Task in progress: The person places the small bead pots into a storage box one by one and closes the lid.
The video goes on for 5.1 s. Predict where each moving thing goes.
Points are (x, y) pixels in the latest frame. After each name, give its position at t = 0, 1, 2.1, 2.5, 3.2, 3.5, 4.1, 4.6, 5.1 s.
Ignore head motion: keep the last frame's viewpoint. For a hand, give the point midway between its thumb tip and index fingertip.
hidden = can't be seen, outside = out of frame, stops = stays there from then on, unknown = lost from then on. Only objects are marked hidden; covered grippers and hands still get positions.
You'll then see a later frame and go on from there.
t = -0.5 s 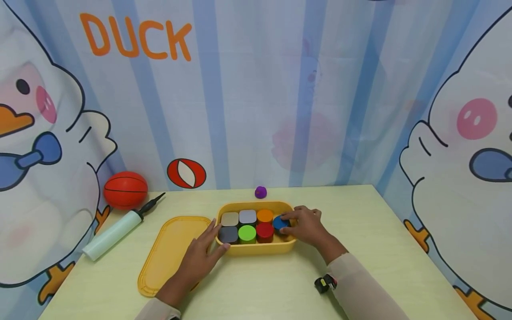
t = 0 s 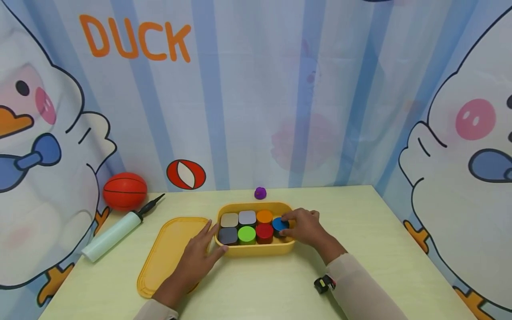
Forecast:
yellow storage box lid: (170, 255) (180, 256) (178, 257) (178, 257) (178, 257) (178, 257) (178, 253) (176, 243) (181, 228)
left hand: (225, 227) (183, 225) (174, 230) (174, 231) (174, 234) (175, 235) (174, 230) (169, 224) (175, 217)
right hand: (277, 221) (261, 213) (204, 239) (192, 247) (190, 257) (190, 258) (188, 257) (185, 254) (195, 247)

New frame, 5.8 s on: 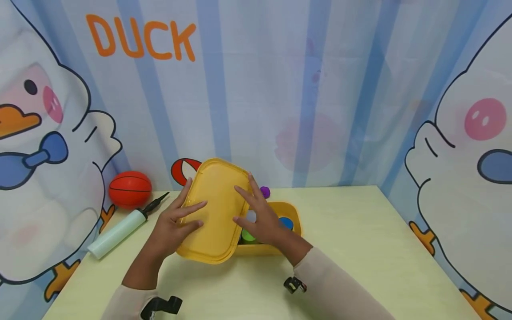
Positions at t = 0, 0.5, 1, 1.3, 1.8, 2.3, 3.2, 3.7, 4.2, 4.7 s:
yellow storage box lid: (214, 212) (231, 205) (237, 193) (240, 189) (242, 186) (245, 182) (255, 204) (260, 214) (262, 220) (261, 223)
left hand: (208, 208) (225, 201) (214, 182) (211, 189) (213, 188) (222, 191) (230, 212) (235, 216) (236, 220) (236, 225)
right hand: (235, 199) (253, 172) (263, 165) (269, 164) (272, 163) (278, 171) (283, 199) (286, 212) (286, 225) (285, 227)

